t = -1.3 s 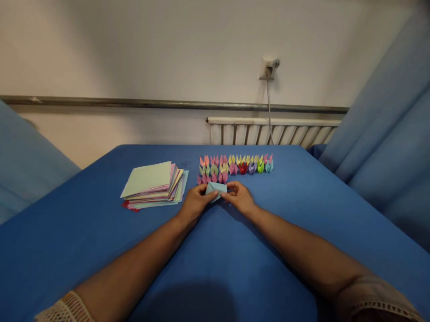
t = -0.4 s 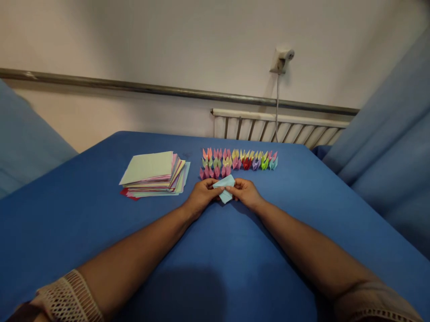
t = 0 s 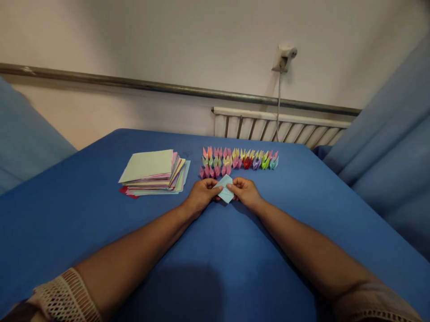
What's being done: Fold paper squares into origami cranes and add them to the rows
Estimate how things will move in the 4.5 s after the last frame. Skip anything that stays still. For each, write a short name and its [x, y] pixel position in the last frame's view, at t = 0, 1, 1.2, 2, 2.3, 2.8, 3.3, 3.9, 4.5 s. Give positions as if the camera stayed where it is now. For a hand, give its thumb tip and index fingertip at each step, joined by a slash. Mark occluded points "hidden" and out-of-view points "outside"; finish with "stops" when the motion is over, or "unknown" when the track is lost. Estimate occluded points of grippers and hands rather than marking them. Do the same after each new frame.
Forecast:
light blue origami paper: [226, 189] [225, 196] [227, 198] [223, 186] [222, 186] [226, 187] [223, 181] stops
left hand: [227, 187]/[222, 189] [228, 193]/[222, 189] [229, 198]/[226, 190] [220, 181]/[224, 189] [224, 188]/[225, 189] [224, 189]/[225, 182] [222, 187]/[219, 177] stops

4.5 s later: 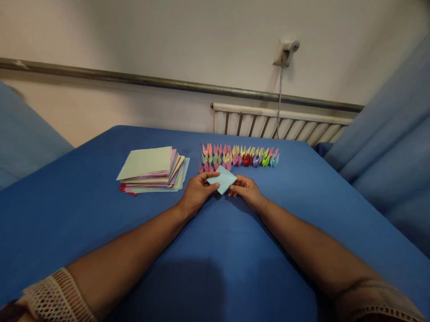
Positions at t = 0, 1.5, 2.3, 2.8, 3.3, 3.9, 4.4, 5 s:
left hand: [222, 185]/[220, 175] [223, 188]/[221, 180] [218, 181]/[219, 178] [216, 179]/[215, 179] [219, 183]/[215, 176] [218, 181]/[216, 177] [220, 182]/[216, 178] [219, 178]/[214, 175]
right hand: [228, 187]/[228, 185] [227, 188]/[230, 191] [227, 187]/[227, 178] [230, 186]/[222, 180] [230, 186]/[227, 185] [226, 188]/[228, 188] [229, 184]/[229, 174] [223, 190]/[226, 191]

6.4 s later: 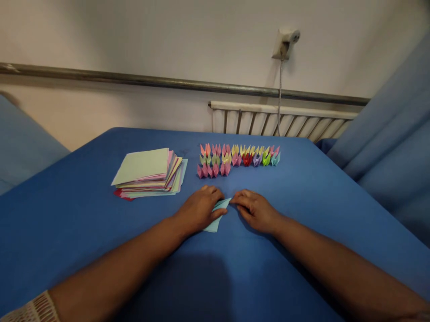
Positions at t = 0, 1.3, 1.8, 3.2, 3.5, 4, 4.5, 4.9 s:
light blue origami paper: [217, 215] [218, 202] stops
left hand: [227, 214]/[225, 201] [220, 197]/[222, 193] [220, 195]/[218, 199] [224, 198]/[219, 197] [225, 200]/[220, 198] [222, 196]/[218, 200] [224, 194]/[220, 197] [224, 192]/[221, 194]
right hand: [240, 208]/[229, 205] [232, 207]/[228, 191] stops

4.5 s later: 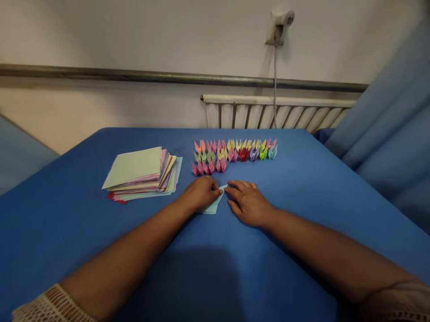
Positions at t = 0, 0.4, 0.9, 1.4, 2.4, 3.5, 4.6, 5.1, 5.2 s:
left hand: [221, 191]/[217, 195] [221, 189]/[218, 191] [221, 189]/[218, 191] [221, 190]/[218, 191] [216, 192]/[218, 193] [209, 213]/[217, 206] [211, 217]/[214, 214] [208, 210]/[211, 208] [207, 206]/[210, 205]
right hand: [230, 202]/[224, 189] [231, 201]/[224, 188] [231, 201]/[223, 188] [230, 199]/[225, 187] [226, 203]/[224, 182] [219, 211]/[208, 199] [219, 209]/[208, 196] [218, 209]/[208, 196] [217, 204]/[209, 198]

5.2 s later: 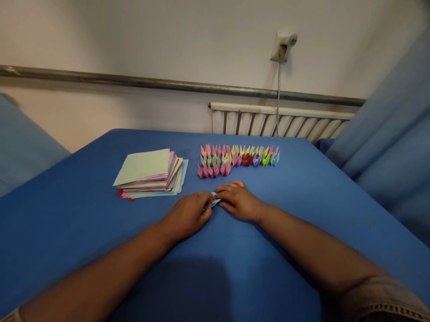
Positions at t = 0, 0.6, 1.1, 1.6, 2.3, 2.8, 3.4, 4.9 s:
light blue origami paper: [215, 199] [211, 185] [214, 193] [218, 198] [223, 197] stops
left hand: [212, 206]/[214, 206] [210, 188]/[209, 188] [215, 197]/[213, 199] [213, 203]/[216, 184] [218, 208]/[220, 208] [217, 203]/[219, 199] [216, 207]/[221, 199] [222, 208]/[228, 205]
right hand: [221, 206]/[213, 199] [215, 197]/[222, 178] [220, 190]/[224, 188] [223, 197]/[222, 183] [231, 208]/[231, 205] [232, 202]/[235, 202] [233, 201]/[235, 201] [228, 189]/[225, 187]

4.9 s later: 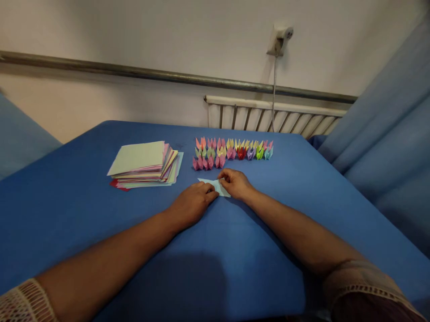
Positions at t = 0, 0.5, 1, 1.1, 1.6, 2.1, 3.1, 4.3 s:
light blue origami paper: [217, 187] [225, 196] [223, 192] [222, 190] [222, 191] [222, 190] [222, 191] [218, 195]
left hand: [215, 199]/[221, 197] [223, 215]/[224, 203] [216, 203]/[218, 200] [216, 201]/[217, 201] [217, 196]/[217, 197] [215, 198]/[221, 195] [214, 194]/[215, 196] [218, 201]/[221, 198]
right hand: [221, 182]/[218, 180] [232, 206]/[229, 201] [231, 200]/[227, 195] [229, 198]/[228, 198] [227, 193]/[230, 195] [226, 194]/[221, 192] [227, 195]/[225, 189] [221, 201]/[222, 197]

